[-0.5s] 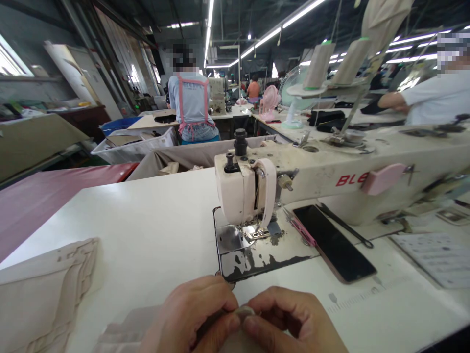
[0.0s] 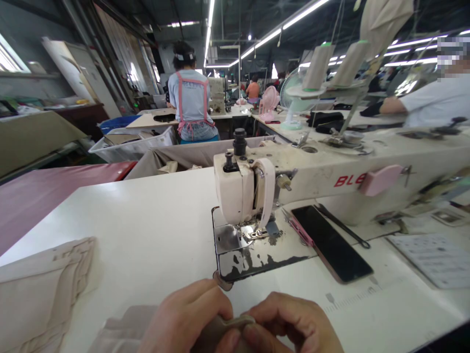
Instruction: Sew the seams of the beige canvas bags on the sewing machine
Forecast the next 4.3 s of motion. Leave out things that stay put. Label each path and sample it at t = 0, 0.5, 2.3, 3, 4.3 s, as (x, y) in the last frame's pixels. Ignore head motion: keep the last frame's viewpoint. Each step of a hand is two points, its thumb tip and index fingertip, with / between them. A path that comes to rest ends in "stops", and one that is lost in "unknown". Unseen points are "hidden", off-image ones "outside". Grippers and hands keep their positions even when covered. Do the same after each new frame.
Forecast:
beige canvas bag piece: (203, 341) (208, 343) (185, 269) (184, 277) (193, 273)

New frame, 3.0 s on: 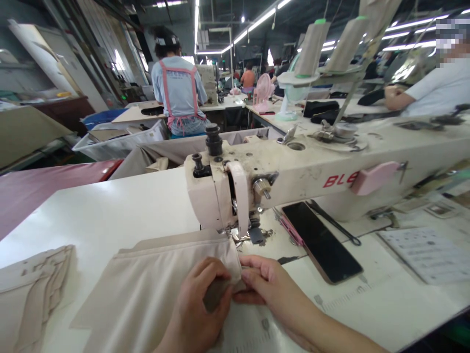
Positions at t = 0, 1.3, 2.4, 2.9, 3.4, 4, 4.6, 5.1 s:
left hand: (228, 284)/(229, 289) (236, 295)/(245, 288) (227, 288)/(243, 282) (228, 298)/(243, 282) (231, 300)/(243, 288) (239, 301)/(246, 291) (233, 292)/(245, 293) (235, 296)/(245, 294)
right hand: (234, 274)/(228, 271) (257, 315)/(235, 304) (230, 286)/(223, 287) (229, 291)/(229, 311) (228, 287)/(229, 309) (239, 307)/(233, 304) (244, 318)/(227, 293) (234, 302)/(225, 306)

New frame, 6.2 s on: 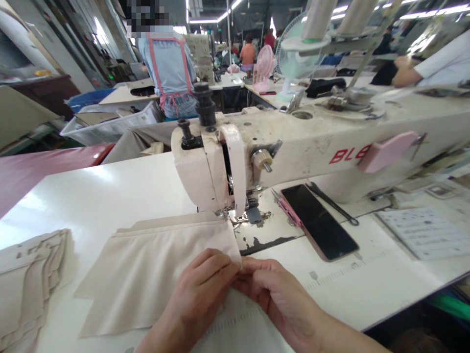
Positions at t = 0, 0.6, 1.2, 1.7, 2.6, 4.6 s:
beige canvas bag piece: (159, 273) (157, 273) (156, 268) (155, 244) (205, 266) (189, 270)
left hand: (233, 275)/(244, 276) (223, 270)/(225, 282) (214, 238)/(225, 228) (210, 216)/(216, 221) (189, 224)/(191, 229) (214, 297)/(214, 251)
right hand: (251, 294)/(233, 281) (237, 267)/(226, 266) (239, 271)/(232, 277) (235, 243)/(223, 244) (253, 249)/(231, 238) (230, 288)/(221, 265)

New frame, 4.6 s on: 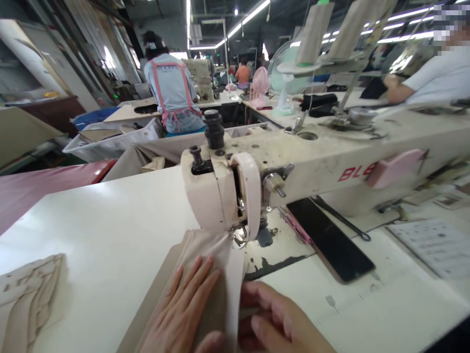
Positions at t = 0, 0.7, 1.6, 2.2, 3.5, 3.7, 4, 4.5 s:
beige canvas bag piece: (195, 299) (191, 299) (192, 301) (199, 308) (191, 291) (196, 284) (199, 271) (197, 266)
left hand: (223, 331)/(222, 276) (238, 289)/(246, 259) (236, 287)/(246, 254) (235, 251)/(234, 257) (223, 280)/(230, 267) (234, 315)/(246, 289) (240, 313)/(240, 284) (231, 292)/(233, 287)
right hand: (242, 322)/(230, 292) (238, 262)/(231, 268) (238, 259)/(232, 266) (241, 258)/(233, 263) (241, 296)/(233, 275) (244, 297)/(238, 284) (241, 291)/(238, 277) (244, 281)/(243, 268)

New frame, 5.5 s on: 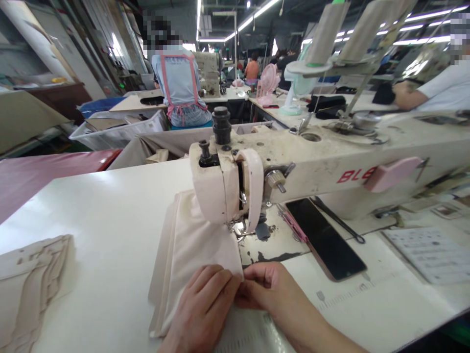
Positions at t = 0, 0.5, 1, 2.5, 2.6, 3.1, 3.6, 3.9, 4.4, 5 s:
beige canvas bag piece: (198, 260) (197, 262) (194, 240) (176, 281) (174, 277) (172, 272) (169, 273) (168, 271) (163, 273) (163, 270)
left hand: (239, 294)/(245, 283) (240, 298)/(244, 296) (220, 275)/(235, 267) (225, 295)/(241, 286) (230, 272)/(241, 267) (236, 247)/(238, 248) (241, 244)/(241, 242) (241, 243)/(240, 247) (227, 239)/(226, 248) (221, 235)/(224, 239)
right hand: (234, 288)/(231, 290) (257, 292)/(239, 272) (255, 283)/(230, 268) (246, 275)/(236, 259) (242, 269)/(235, 260) (245, 244)/(238, 259) (243, 246)/(243, 260) (243, 250)/(246, 262) (239, 280)/(228, 264) (239, 268)/(239, 277)

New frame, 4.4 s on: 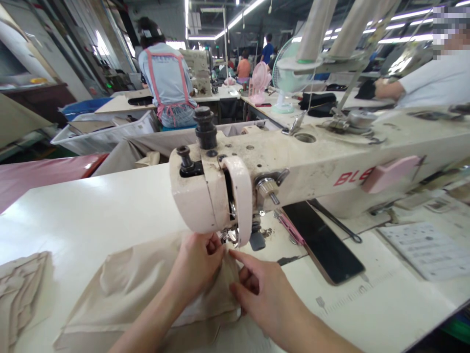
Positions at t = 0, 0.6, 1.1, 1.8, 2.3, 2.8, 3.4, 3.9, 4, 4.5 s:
beige canvas bag piece: (151, 292) (150, 289) (151, 283) (143, 298) (142, 302) (135, 300) (141, 269) (144, 263) stops
left hand: (221, 247)/(220, 257) (215, 243)/(218, 248) (212, 236)/(211, 244) (221, 284)/(232, 281) (216, 284)/(222, 298) (229, 288)/(236, 269) (224, 258)/(232, 252) (218, 249)/(229, 252) (218, 249)/(229, 253) (222, 249)/(228, 255)
right hand: (235, 292)/(222, 275) (235, 279)/(235, 290) (227, 274)/(225, 271) (255, 325)/(230, 303) (258, 324)/(231, 285) (252, 326)/(225, 295) (251, 280)/(225, 255) (248, 276)/(230, 264) (248, 277)/(230, 263) (256, 277)/(233, 262)

